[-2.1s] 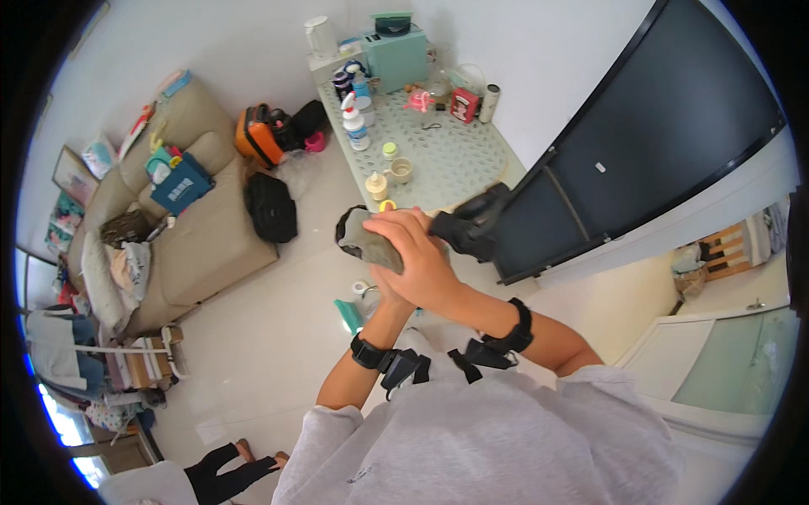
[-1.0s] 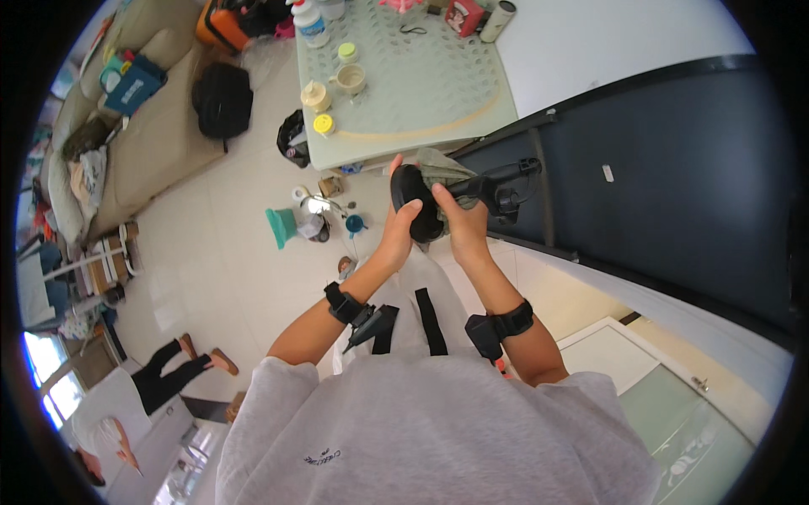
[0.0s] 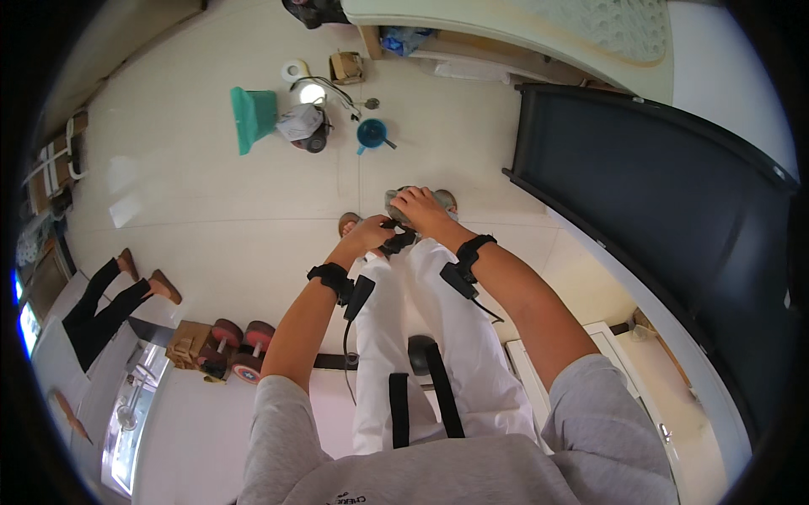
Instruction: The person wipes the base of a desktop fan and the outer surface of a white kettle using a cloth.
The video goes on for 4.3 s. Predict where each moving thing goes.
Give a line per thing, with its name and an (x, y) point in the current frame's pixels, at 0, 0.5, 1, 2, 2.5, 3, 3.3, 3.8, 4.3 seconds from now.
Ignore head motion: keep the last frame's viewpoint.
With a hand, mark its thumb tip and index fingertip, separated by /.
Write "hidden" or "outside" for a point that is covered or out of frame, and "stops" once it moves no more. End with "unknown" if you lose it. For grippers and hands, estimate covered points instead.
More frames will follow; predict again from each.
grey-green cloth: (397, 206) (483, 180) (520, 186) (359, 277) (240, 253) (170, 104) hidden hidden hidden
black stand with round base: (397, 237) (364, 185) (369, 172) (361, 178) stops
left hand: (395, 234)/(392, 225) (363, 202)/(361, 199) (360, 183)/(353, 187) (167, 249)/(177, 242) (77, 184)/(92, 174) unknown
right hand: (407, 220)/(394, 206) (481, 191)/(488, 176) (509, 195)/(519, 182) (344, 291)/(357, 256) (230, 263)/(246, 249) (154, 102)/(187, 91) unknown

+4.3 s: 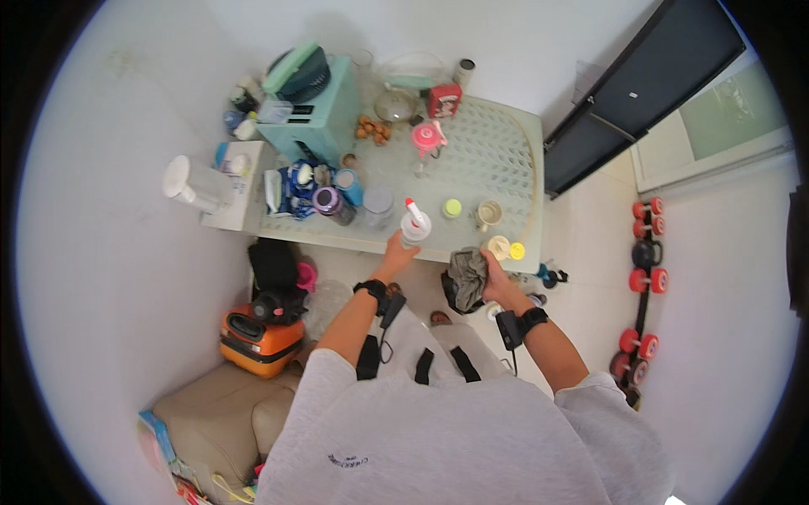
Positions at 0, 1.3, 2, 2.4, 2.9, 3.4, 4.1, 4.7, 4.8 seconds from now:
grey-green cloth: (466, 275) (508, 233) (574, 341) (479, 382) (530, 280) (470, 347) (462, 343) (494, 352) (498, 352)
white spray bottle with red nozzle: (415, 226) (477, 260) (529, 364) (476, 333) (464, 468) (442, 420) (465, 394) (516, 360) (520, 364)
left hand: (420, 248)/(409, 231) (488, 280)/(475, 227) (535, 354)/(514, 284) (505, 338)/(404, 253) (463, 504)/(286, 432) (390, 456)/(340, 333) (454, 407)/(406, 317) (497, 342)/(499, 345) (507, 350)/(506, 353)
right hand: (478, 251)/(463, 254) (513, 268)/(517, 221) (551, 369)/(588, 320) (477, 390)/(496, 409) (528, 314)/(528, 262) (486, 287)/(428, 318) (472, 301)/(433, 314) (503, 334)/(482, 338) (504, 339)/(488, 344)

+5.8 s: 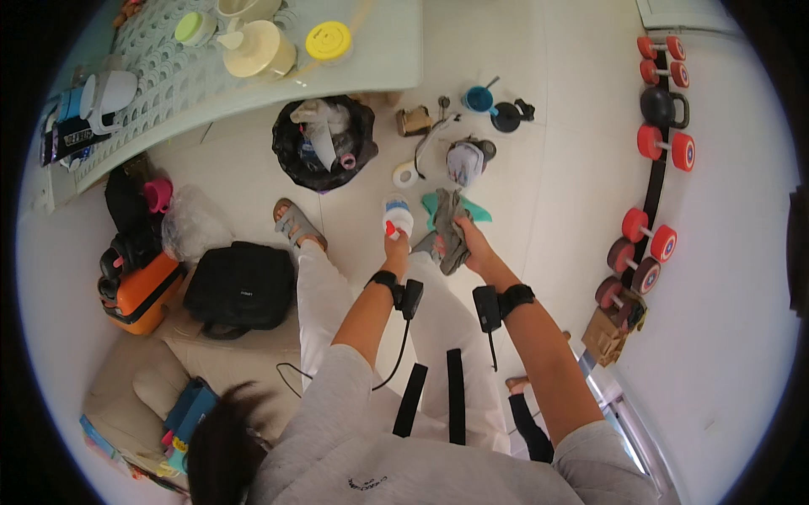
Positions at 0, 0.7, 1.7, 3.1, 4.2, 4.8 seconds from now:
grey-green cloth: (445, 230) (471, 281) (275, 315) hidden hidden hidden
white spray bottle with red nozzle: (397, 218) (387, 234) stops
left hand: (403, 230)/(397, 226) (388, 237)/(383, 232) (149, 140)/(147, 133) unknown
right hand: (455, 218)/(447, 220) (475, 268)/(464, 271) (271, 301)/(269, 295) unknown

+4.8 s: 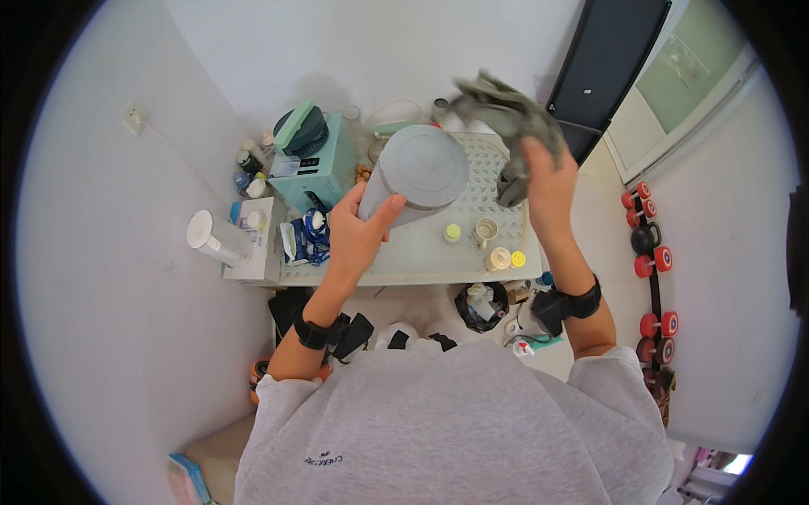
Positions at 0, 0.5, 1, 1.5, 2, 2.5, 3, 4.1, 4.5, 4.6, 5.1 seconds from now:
grey-green cloth: (512, 124) (420, 131) (398, 168) (495, 160) (403, 216) (410, 112) (456, 127) (459, 133) (469, 143) (469, 136) (471, 151)
white kettle with grey lid and handle: (417, 174) (397, 188) (433, 130) (407, 131) (402, 125) (359, 164) (398, 137) (397, 142) (408, 149) stops
left hand: (401, 195)/(393, 201) (351, 164)/(383, 198) (329, 160)/(390, 153) (376, 216)/(422, 169) (414, 243)/(402, 166) (363, 155)/(387, 165) (328, 150)/(364, 190) (341, 157)/(385, 187) (348, 159)/(393, 188) (344, 156)/(379, 206) (344, 160)/(398, 186)
right hand: (510, 152)/(507, 137) (437, 180)/(445, 140) (410, 211)/(406, 175) (521, 176)/(520, 140) (434, 266)/(427, 227) (423, 193)/(417, 153) (448, 147)/(456, 115) (433, 143)/(458, 112) (458, 123)/(467, 114) (446, 144)/(467, 118) (453, 155)/(461, 120)

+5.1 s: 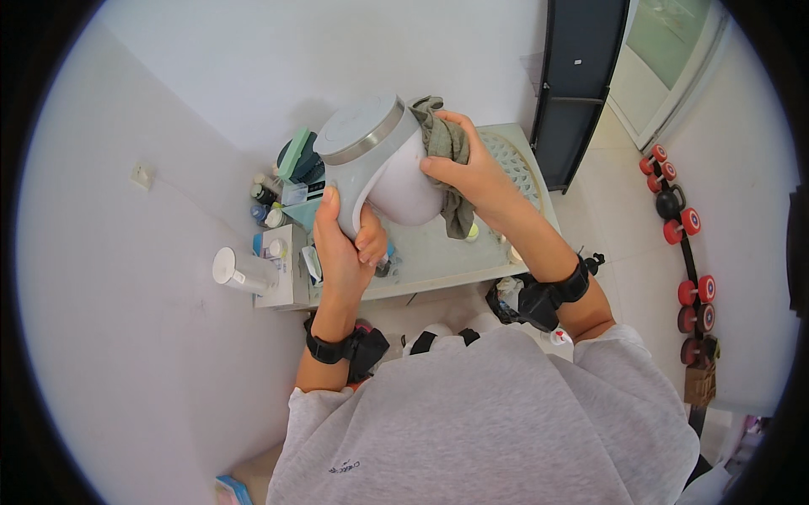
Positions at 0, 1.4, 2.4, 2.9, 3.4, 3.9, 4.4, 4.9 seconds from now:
grey-green cloth: (442, 151) (393, 125) (408, 148) (459, 80) (427, 177) (417, 133) (460, 218) (450, 140)
white kettle with grey lid and handle: (382, 160) (333, 151) (347, 144) (410, 161) (387, 144) (381, 178) (388, 164) (383, 151)
left hand: (319, 188)/(373, 202) (313, 187)/(356, 212) (324, 180)/(355, 197) (398, 218)/(381, 211) (415, 210)/(390, 179) (430, 229)/(389, 212) (308, 177)/(351, 196) (311, 156)/(333, 196)
right hand: (420, 160)/(430, 121) (386, 195)/(381, 145) (408, 184)/(403, 145) (482, 133)/(464, 99) (475, 150)/(461, 126) (449, 161)/(439, 118) (470, 136)/(424, 142) (442, 148)/(440, 121)

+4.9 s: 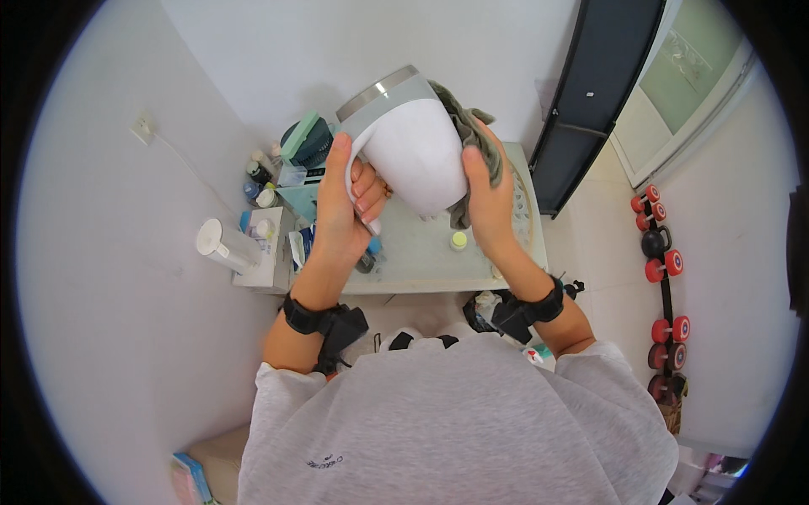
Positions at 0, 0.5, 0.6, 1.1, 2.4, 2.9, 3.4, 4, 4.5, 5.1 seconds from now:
grey-green cloth: (470, 145) (463, 130) (451, 127) (454, 119) (450, 177) (451, 203) (453, 179) (457, 134) (462, 131) (404, 134)
white kettle with grey lid and handle: (407, 143) (407, 126) (396, 123) (389, 122) (382, 107) (413, 119) (399, 119) (377, 123) (391, 145) (338, 128)
left hand: (334, 134)/(348, 178) (349, 130)/(364, 178) (346, 129)/(363, 177) (339, 127)/(356, 177) (304, 122)/(334, 159) (329, 124)/(357, 160) (344, 132)/(364, 151) (341, 147)/(359, 168) (340, 160)/(348, 181) (338, 163)/(337, 172)
right hand: (463, 151)/(463, 125) (445, 158)/(465, 99) (432, 171)/(455, 110) (443, 112)/(457, 75) (483, 127)/(436, 121) (495, 137)/(440, 134) (473, 145)/(454, 126) (460, 174)/(478, 110) (441, 121)/(448, 87) (387, 194)/(394, 136)

